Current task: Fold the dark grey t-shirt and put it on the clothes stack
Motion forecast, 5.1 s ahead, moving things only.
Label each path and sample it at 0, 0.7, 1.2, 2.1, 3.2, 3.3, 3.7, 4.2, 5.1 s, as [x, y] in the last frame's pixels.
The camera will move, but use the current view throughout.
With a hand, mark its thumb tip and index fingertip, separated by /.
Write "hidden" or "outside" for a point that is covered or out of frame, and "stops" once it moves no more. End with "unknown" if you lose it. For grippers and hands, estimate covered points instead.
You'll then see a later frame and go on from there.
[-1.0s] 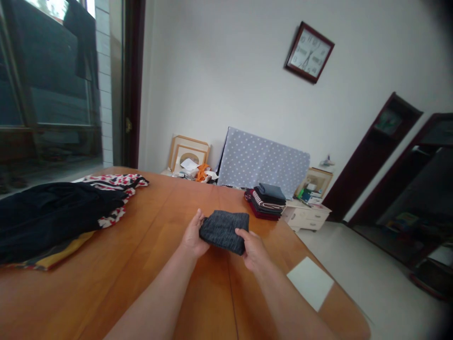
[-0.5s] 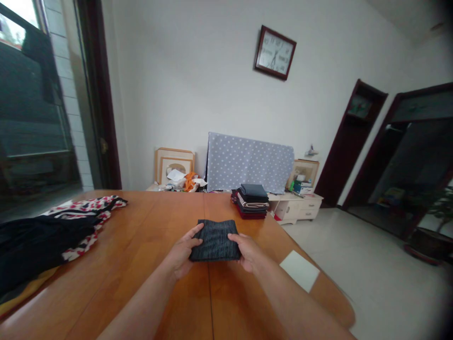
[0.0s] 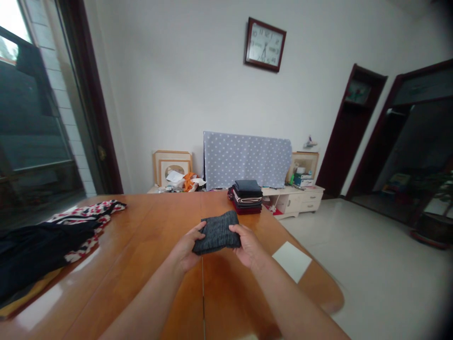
dark grey t-shirt: [217, 233] [214, 248] [231, 274] [226, 254] [247, 210] [248, 203] [250, 175] [249, 179] [248, 181]
left hand: [205, 236]/[206, 221] [214, 241]/[218, 222] [229, 265]/[227, 238] [204, 247]/[219, 250] [236, 215]/[239, 205] [238, 207]/[240, 197] [244, 179]/[244, 173] [244, 179]/[243, 176] [241, 176]/[241, 173]
right hand: [231, 227]/[229, 224] [231, 230]/[226, 236] [241, 248]/[226, 253] [236, 252]/[234, 241] [259, 212]/[256, 204] [260, 205]/[257, 197] [258, 178]/[259, 174] stops

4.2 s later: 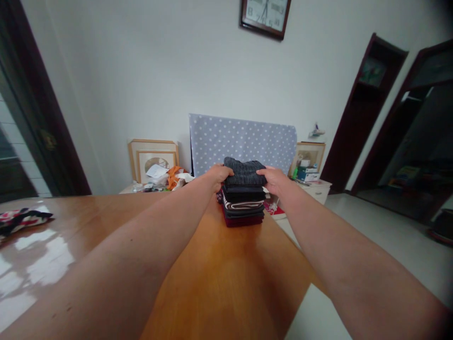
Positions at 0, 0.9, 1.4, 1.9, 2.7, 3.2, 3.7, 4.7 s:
right hand: [257, 174]/[257, 168] [257, 171]/[255, 165] [252, 179]/[249, 175] [269, 184]/[267, 182] outside outside outside outside

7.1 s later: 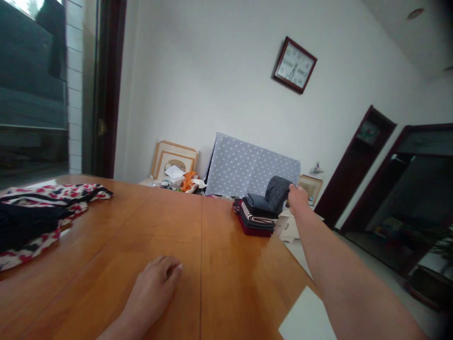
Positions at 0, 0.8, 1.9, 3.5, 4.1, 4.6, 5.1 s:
dark grey t-shirt: hidden [247, 277] [207, 309] [178, 317] [173, 307] [199, 275] [203, 244]
left hand: [180, 265]/[179, 274] [181, 260]/[175, 274] [188, 267]/[182, 281] [151, 241]/[155, 252] [149, 244]/[151, 255] [159, 244]/[168, 260] [149, 254]/[194, 268]

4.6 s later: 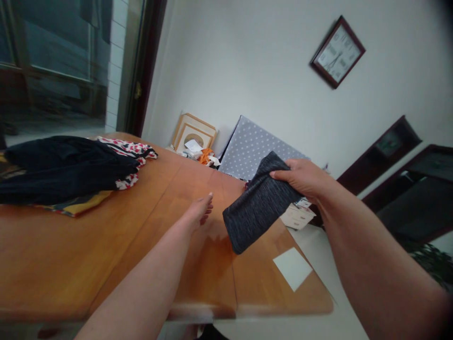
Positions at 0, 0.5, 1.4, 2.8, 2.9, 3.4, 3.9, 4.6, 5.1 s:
dark grey t-shirt: [259, 203] [261, 191] [235, 240] [241, 235] [243, 235] [233, 234] [252, 237] [257, 243] [259, 243]
left hand: [212, 193]/[213, 205] [212, 196]/[236, 210] [217, 217]/[212, 215] [215, 219]/[216, 213] [216, 218]/[217, 212] [224, 216]/[224, 211] [243, 213]/[240, 217] [252, 237]/[251, 234] [248, 249]/[253, 242]
right hand: [270, 175]/[276, 175] [293, 162]/[294, 161] unknown

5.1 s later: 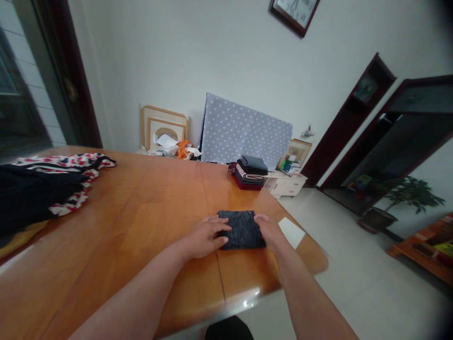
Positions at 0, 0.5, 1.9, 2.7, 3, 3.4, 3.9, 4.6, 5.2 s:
dark grey t-shirt: [241, 230] [241, 231] [210, 229] [223, 232] [225, 232] [222, 227] [222, 251] [215, 236] [209, 186]
left hand: [227, 241]/[232, 231] [228, 245]/[235, 233] [185, 193]/[201, 206] [212, 224]/[204, 205] [218, 227]/[215, 204] [232, 256]/[244, 252] [204, 312]/[231, 301] [131, 222]/[141, 212] [157, 152]/[159, 148]
right hand: [255, 217]/[252, 219] [256, 225]/[259, 234] [226, 211]/[224, 210] unknown

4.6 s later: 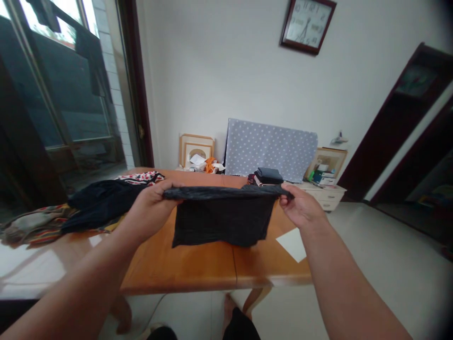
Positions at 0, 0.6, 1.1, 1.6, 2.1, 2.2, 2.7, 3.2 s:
dark grey t-shirt: [224, 213] [224, 188] [215, 224] [211, 223] [220, 218] [219, 216] [208, 221] [207, 233]
left hand: [185, 197]/[188, 195] [194, 168]/[195, 165] [171, 237]/[179, 232] [168, 242]/[177, 235] [172, 239]/[176, 234] [173, 237]/[176, 232] [142, 230]/[146, 226] [141, 243]/[144, 237]
right hand: [282, 186]/[288, 187] [266, 166]/[271, 166] [253, 233]/[255, 238] [237, 234]/[240, 234] [287, 231]/[288, 233] [277, 232]/[279, 232] [290, 237]/[289, 234] unknown

